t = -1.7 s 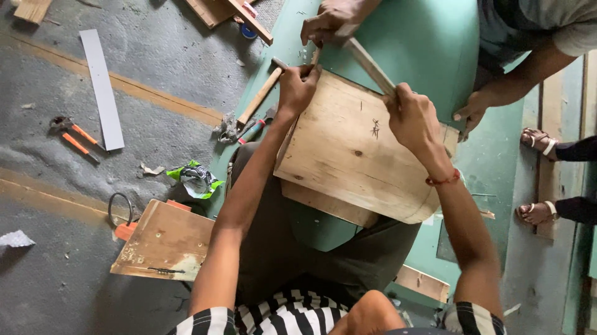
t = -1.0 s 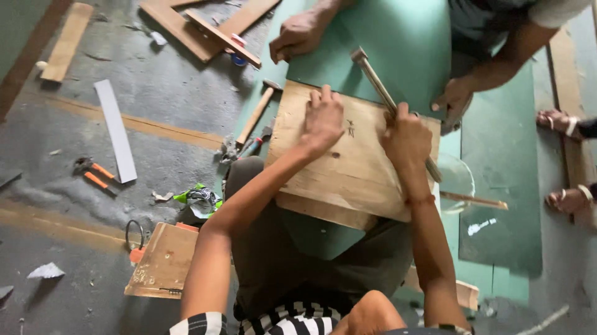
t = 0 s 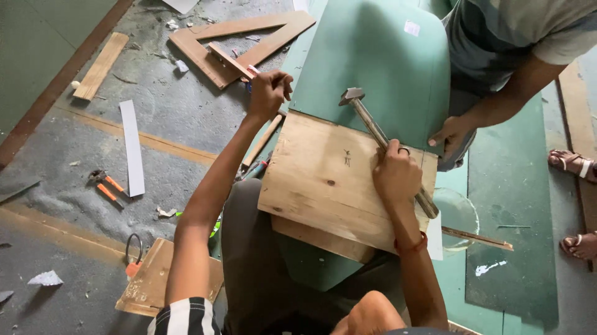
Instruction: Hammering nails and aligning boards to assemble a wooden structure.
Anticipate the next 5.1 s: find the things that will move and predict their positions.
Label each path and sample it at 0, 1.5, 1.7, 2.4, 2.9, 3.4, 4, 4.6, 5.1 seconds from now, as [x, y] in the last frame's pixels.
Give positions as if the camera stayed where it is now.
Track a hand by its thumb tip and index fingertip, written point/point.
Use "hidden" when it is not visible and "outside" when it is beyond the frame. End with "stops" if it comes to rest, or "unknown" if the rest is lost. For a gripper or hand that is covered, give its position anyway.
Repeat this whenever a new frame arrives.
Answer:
heavy square-headed hammer with gray handle: [373, 128] [374, 126] [375, 122] [329, 96] [329, 92] [328, 101] [331, 98] [332, 88] [353, 85]
small metal nail: [284, 80] [296, 81] [296, 82] [295, 85] [294, 87] [295, 88] hidden hidden hidden
left hand: [287, 80]/[292, 83] [299, 81]/[294, 73] [298, 81]/[290, 73] [295, 84]/[287, 74] [295, 86]/[286, 77] [295, 87]/[288, 76] [296, 96]/[283, 83] [294, 98]/[296, 103] [295, 96]/[298, 107]
right hand: [379, 151]/[391, 150] [382, 149]/[393, 149] [386, 146]/[394, 149] [342, 117]/[347, 124] [343, 119]/[347, 130] [340, 123]/[350, 132] [341, 121]/[349, 131] [344, 115]/[349, 127] [349, 110]/[353, 120]

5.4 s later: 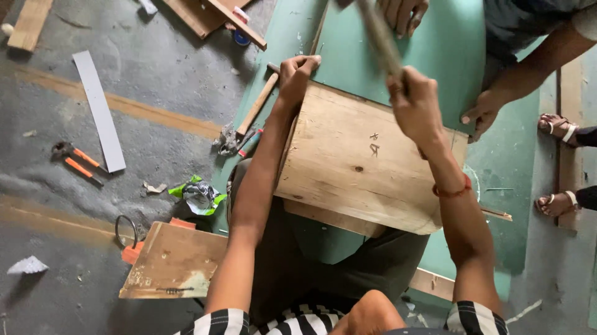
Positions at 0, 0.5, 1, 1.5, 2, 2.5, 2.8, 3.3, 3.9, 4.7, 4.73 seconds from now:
heavy square-headed hammer with gray handle: [382, 45] [403, 51] [363, 68] [365, 49] [373, 42] [407, 100] [430, 102] [421, 57] outside stops
pointed hammer with light wooden handle: [258, 103] [258, 103] [258, 103] [258, 103] [258, 103] [258, 103] [258, 103] [258, 103] [258, 103] [244, 123] [245, 121]
left hand: [317, 56]/[321, 64] [319, 55]/[322, 62] [320, 61]/[320, 74] [320, 58]/[312, 73] [319, 57]/[314, 71] [313, 69]/[301, 61] [355, 155]/[359, 136] [353, 151]/[354, 147] [299, 150]/[297, 144] [244, 155]/[229, 139] [246, 153]/[229, 137]
right hand: [389, 76]/[392, 89] [394, 80]/[393, 93] [382, 77]/[383, 92] [376, 80]/[384, 95] [377, 82]/[386, 93] [425, 135]/[428, 137] [439, 139]/[445, 144] [376, 162]/[380, 148] [397, 149]/[397, 147] [371, 154]/[379, 154] [372, 153]/[379, 152]

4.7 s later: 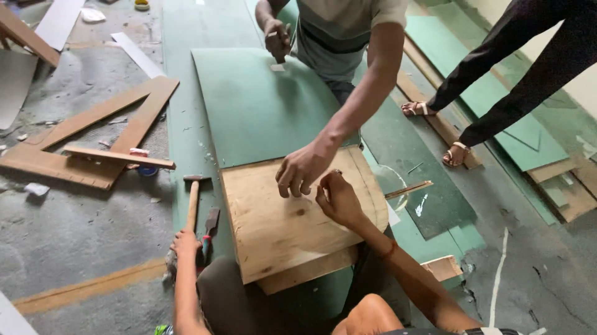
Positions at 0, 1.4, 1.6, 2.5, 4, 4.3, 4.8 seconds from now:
pointed hammer with light wooden handle: [192, 208] [229, 252] [237, 238] [365, 219] [332, 206] stops
left hand: [206, 238]/[182, 231] [301, 277]/[298, 269] [295, 275]/[295, 272] [291, 296]/[290, 290] [248, 196]/[247, 185] stops
right hand: [320, 189]/[325, 186] [304, 271]/[297, 276] [309, 274]/[305, 267] [363, 248]/[364, 242] [337, 215]/[339, 199] stops

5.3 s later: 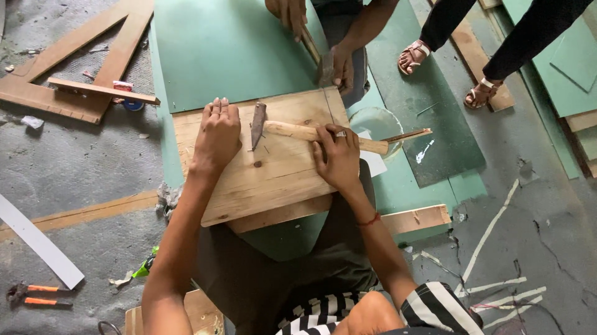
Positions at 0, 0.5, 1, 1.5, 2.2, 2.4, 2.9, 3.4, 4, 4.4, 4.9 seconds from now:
pointed hammer with light wooden handle: [311, 134] [312, 134] [313, 134] [314, 133] [310, 134] [313, 131] [322, 132] [324, 133] [312, 138] [324, 135] [324, 135]
left hand: [228, 124]/[228, 112] [229, 120]/[229, 108] [231, 119]/[231, 109] [231, 120]/[231, 107] [228, 117]/[229, 106] [225, 110]/[232, 100] [205, 83]/[207, 83] [210, 65]/[214, 68] [225, 115]/[225, 103] [235, 112]/[235, 106] [237, 117]/[245, 101]
right hand: [316, 145]/[319, 127] [318, 145]/[322, 128] [318, 145]/[323, 127] [319, 144]/[324, 127] [316, 145]/[322, 127] [317, 142]/[325, 126] [327, 142]/[335, 127] [328, 143]/[336, 128] [312, 140]/[317, 123] [262, 129]/[277, 93] [282, 127]/[274, 108]

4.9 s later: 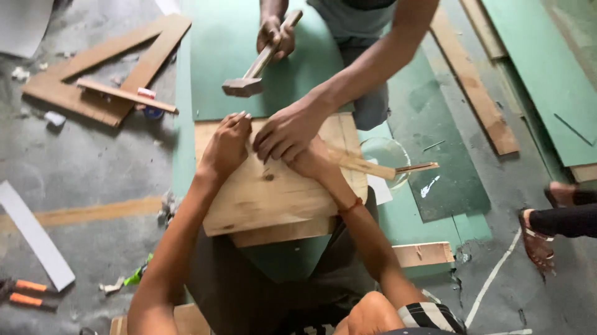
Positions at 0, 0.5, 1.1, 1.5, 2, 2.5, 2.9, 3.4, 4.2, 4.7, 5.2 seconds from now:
pointed hammer with light wooden handle: [331, 156] [327, 149] [330, 154] [331, 158] [332, 156] [332, 161] [333, 161] [334, 162] [333, 162] [323, 166] [319, 167]
left hand: [242, 138]/[251, 124] [243, 127]/[247, 117] [230, 117]/[227, 119] [230, 118]/[223, 119] [234, 121]/[235, 118] [238, 111]/[235, 111] [240, 111]/[237, 111] [241, 113]/[243, 109] stops
right hand: [286, 152]/[280, 132] [331, 157]/[337, 139] [340, 166]/[345, 150] [341, 169]/[346, 152] [343, 170]/[349, 153] [335, 176]/[348, 157] [340, 175]/[352, 157] [341, 174]/[351, 158] [343, 174]/[352, 159] [335, 176]/[339, 161] [330, 176]/[337, 162]

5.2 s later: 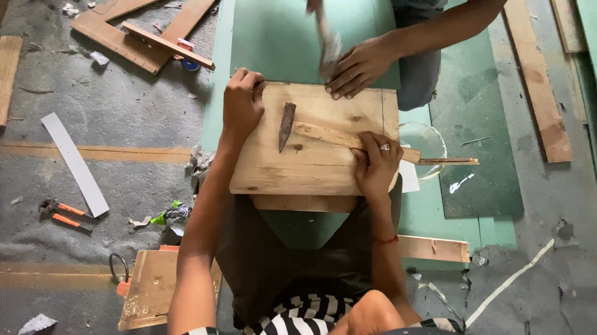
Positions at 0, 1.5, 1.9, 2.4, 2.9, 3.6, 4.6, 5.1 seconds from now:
pointed hammer with light wooden handle: [343, 139] [343, 138] [341, 139] [349, 141] [341, 129] [336, 136] [336, 122] [336, 122]
small white laminate card: [409, 176] [409, 176] [409, 176] [409, 176] [409, 176] [409, 176] [409, 176] [445, 123]
left hand: [260, 84]/[262, 82] [260, 85]/[260, 83] [259, 88]/[259, 85] [251, 88]/[251, 84] [249, 98]/[251, 96] [251, 111]/[251, 98] [244, 111]/[249, 103] [244, 102]/[253, 93]
right hand: [356, 148]/[363, 133] [358, 146]/[363, 132] [357, 146]/[361, 131] [364, 151]/[366, 136] [356, 138]/[358, 124] [351, 144]/[355, 129] [421, 149]/[416, 149] [418, 146]/[413, 148]

